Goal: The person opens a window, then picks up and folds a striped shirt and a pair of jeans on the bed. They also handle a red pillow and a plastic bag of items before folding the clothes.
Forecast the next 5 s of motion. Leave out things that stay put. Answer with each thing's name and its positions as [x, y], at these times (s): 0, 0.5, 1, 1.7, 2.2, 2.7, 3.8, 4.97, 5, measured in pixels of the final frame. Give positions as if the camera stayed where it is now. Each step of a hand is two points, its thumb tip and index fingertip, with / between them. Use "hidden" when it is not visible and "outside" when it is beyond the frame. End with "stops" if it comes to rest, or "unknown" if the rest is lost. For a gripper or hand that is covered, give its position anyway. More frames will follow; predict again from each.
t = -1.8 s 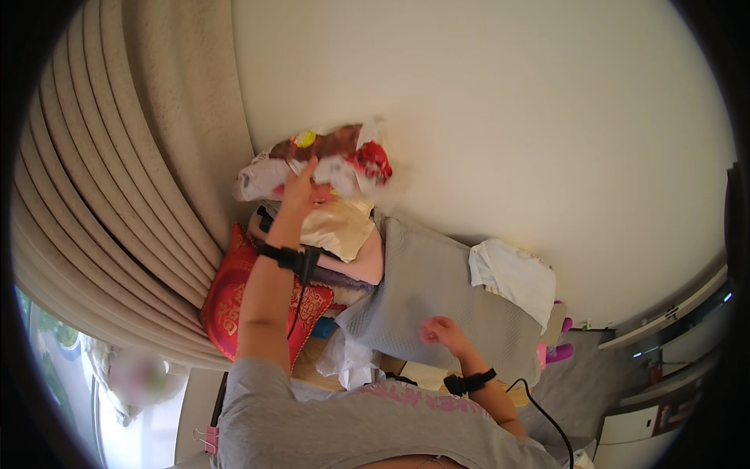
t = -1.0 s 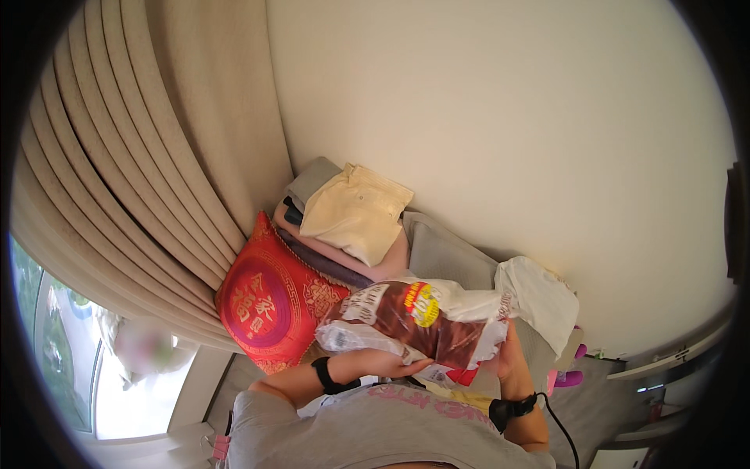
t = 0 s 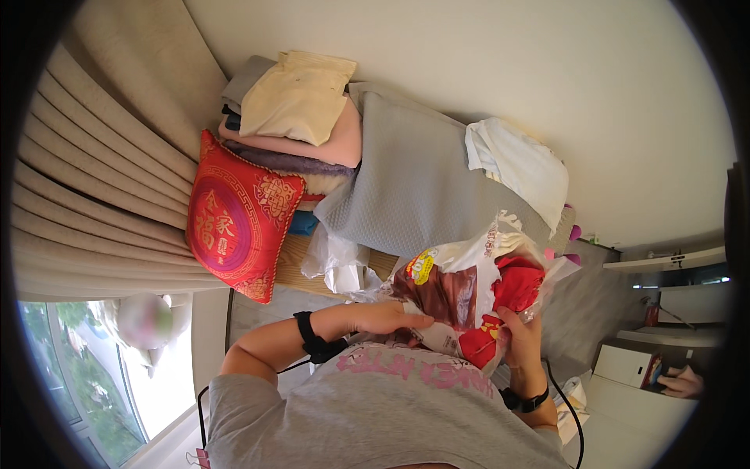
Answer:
plastic bag of red items: [469, 293] [435, 267] [443, 257] [496, 284] [452, 280] [456, 280] [433, 253] [444, 244] [443, 244]
cream satin garment: [299, 96] [299, 96] [298, 84] [480, 254] [567, 375] [573, 429] stops
gray sweatpants: [244, 82] [244, 82] [244, 82] [244, 82] [244, 82] [244, 82] [244, 82] [268, 80] [267, 76]
left hand: [434, 323]/[429, 339] [380, 226]/[374, 233] [315, 103]/[307, 99] [454, 242]/[469, 228] [437, 288]/[468, 261] [445, 279]/[467, 260] [405, 249]/[406, 246] [265, 68]/[265, 74] [259, 60]/[261, 67]
right hand: [504, 310]/[514, 285] [464, 271]/[466, 261] [463, 287]/[462, 280] [439, 279]/[451, 230] [586, 408]/[591, 401] [513, 348]/[509, 344] [488, 247]/[479, 247] [511, 230]/[526, 214] [511, 229]/[526, 213]

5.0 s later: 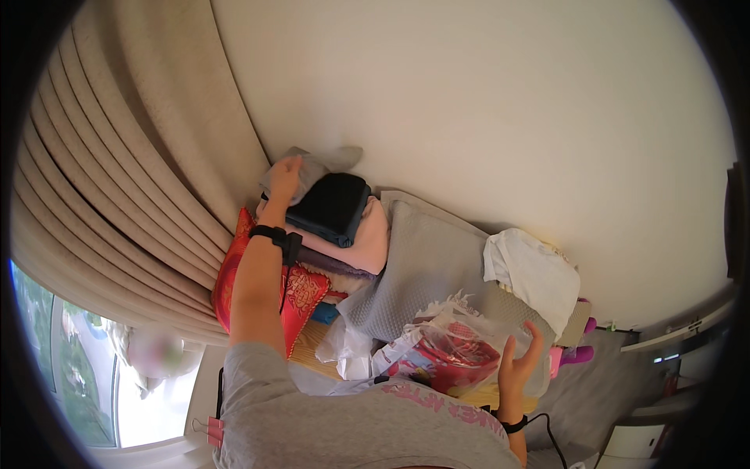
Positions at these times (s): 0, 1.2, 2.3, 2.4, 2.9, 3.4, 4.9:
plastic bag of red items: [451, 349] [444, 397] [444, 397] [444, 397] [442, 373] [440, 352] [469, 254]
gray sweatpants: [307, 169] [452, 331] [449, 339] [451, 332] [413, 331] [208, 290] [217, 357]
folded black garment: [334, 199] [334, 199] [334, 199] [334, 199] [334, 199] [334, 199] [308, 195]
blue jeans: [332, 232] [332, 232] [332, 232] [332, 232] [332, 232] [332, 232] [298, 225]
left hand: [301, 157]/[302, 162] [390, 313]/[407, 320] [445, 354]/[447, 324] [432, 341]/[437, 316] [287, 265]/[309, 250] [194, 309]/[189, 267] [163, 359]/[169, 338]
right hand: [513, 340]/[529, 326] [477, 362]/[479, 330] [460, 368]/[467, 353] [502, 365]/[505, 353] [537, 404]/[539, 391] [463, 373]/[477, 362] [344, 203]/[361, 200]

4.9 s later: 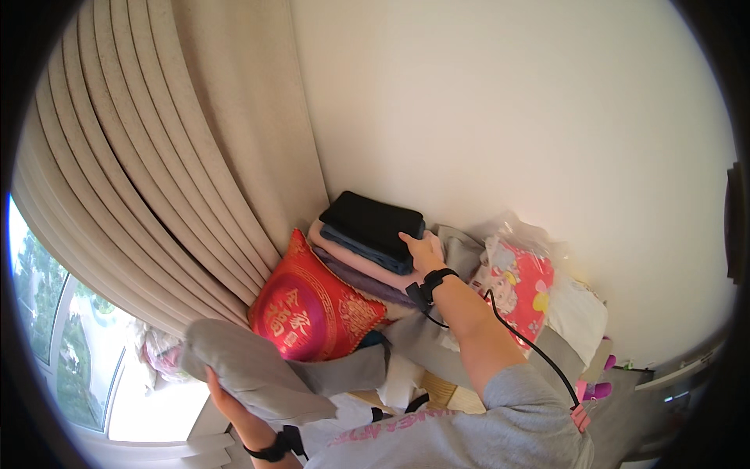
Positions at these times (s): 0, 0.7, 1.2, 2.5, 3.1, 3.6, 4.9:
gray sweatpants: [258, 369] [367, 371] [378, 465] hidden hidden outside outside
folded black garment: [371, 223] [373, 273] [444, 417] hidden outside hidden hidden
blue jeans: [367, 251] [369, 320] [390, 447] outside hidden hidden hidden
left hand: [209, 366]/[218, 345] [327, 334]/[360, 335] [390, 424]/[401, 396] unknown
right hand: [405, 235]/[420, 234] [390, 302]/[393, 298] outside/[471, 437] unknown

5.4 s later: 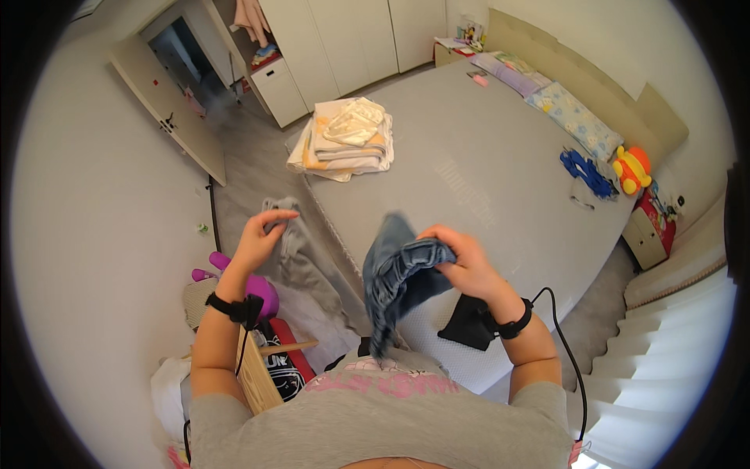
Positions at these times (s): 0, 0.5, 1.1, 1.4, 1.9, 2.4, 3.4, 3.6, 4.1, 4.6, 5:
gray sweatpants: [302, 264] [334, 222] [331, 178] [353, 188] [343, 196] [327, 182] [361, 121] [358, 130] [389, 255] [252, 66] [249, 69]
blue jeans: [398, 276] [370, 288] [367, 283] [362, 288] [380, 272] [406, 211] [352, 206] [349, 217] [338, 115] [396, 78] [400, 94]
left hand: [284, 228]/[294, 217] [326, 240]/[341, 200] [309, 193]/[300, 169] [334, 207]/[339, 202] [321, 225]/[321, 211] [278, 210]/[283, 206] [270, 172]/[270, 157] [253, 176]/[252, 162] [207, 46]/[212, 29] outside outside
right hand: [432, 260]/[420, 242] [380, 248]/[370, 227] [365, 240]/[358, 222] [363, 261]/[351, 244] [399, 229]/[392, 214] [442, 157]/[446, 149] [471, 203]/[475, 177] [452, 219]/[456, 193] outside outside outside

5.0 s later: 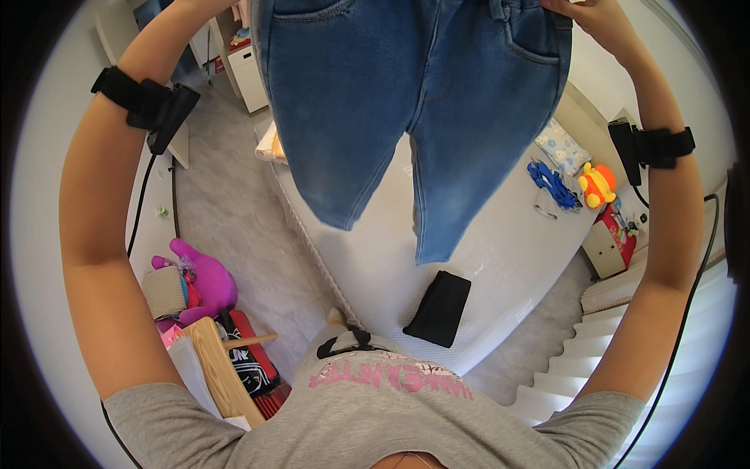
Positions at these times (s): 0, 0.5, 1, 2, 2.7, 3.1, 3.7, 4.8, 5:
gray sweatpants: [258, 47] [410, 209] [536, 3] [396, 268] [402, 266] [398, 274] [396, 277] [401, 280] [435, 227]
blue jeans: [412, 100] [430, 116] [485, 60] [449, 261] [457, 270] [454, 278] [447, 282] [415, 311] [415, 311]
left hand: outside outside outside [337, 325]/[346, 317] [342, 316]/[346, 308] [335, 321]/[341, 316] [336, 325]/[344, 320] [354, 305]/[350, 297] [390, 239]/[383, 227]
right hand: [547, 3]/outside [528, 32]/[530, 25] [575, 47]/[574, 33] [420, 345]/[421, 339] [419, 343]/[421, 332] [418, 348]/[417, 337] [419, 351]/[417, 342] [426, 324]/[432, 320] [470, 249]/[468, 250]

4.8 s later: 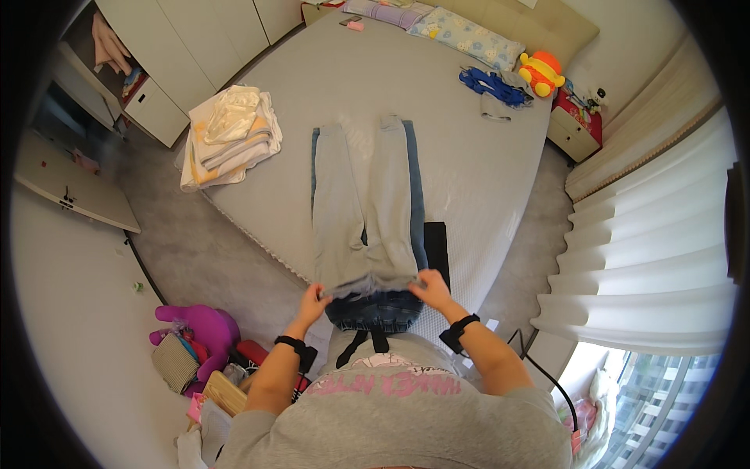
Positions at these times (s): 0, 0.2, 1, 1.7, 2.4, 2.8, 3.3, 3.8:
gray sweatpants: [366, 252] [363, 195] [321, 193] [302, 145] [255, 214] [346, 263] [338, 216] [325, 195]
left hand: [331, 297]/[324, 290] [318, 230]/[307, 220] [182, 47]/[207, 6] outside [190, 241]/[167, 207] [302, 300]/[296, 286] [316, 206]/[316, 198] [303, 232]/[313, 221]
right hand: [411, 288]/[416, 280] [415, 203]/[414, 203] [384, 106]/[384, 58] [361, 44]/[363, 41] [374, 212]/[351, 194] [386, 303]/[373, 296] [365, 218]/[360, 226] [354, 213]/[348, 214]

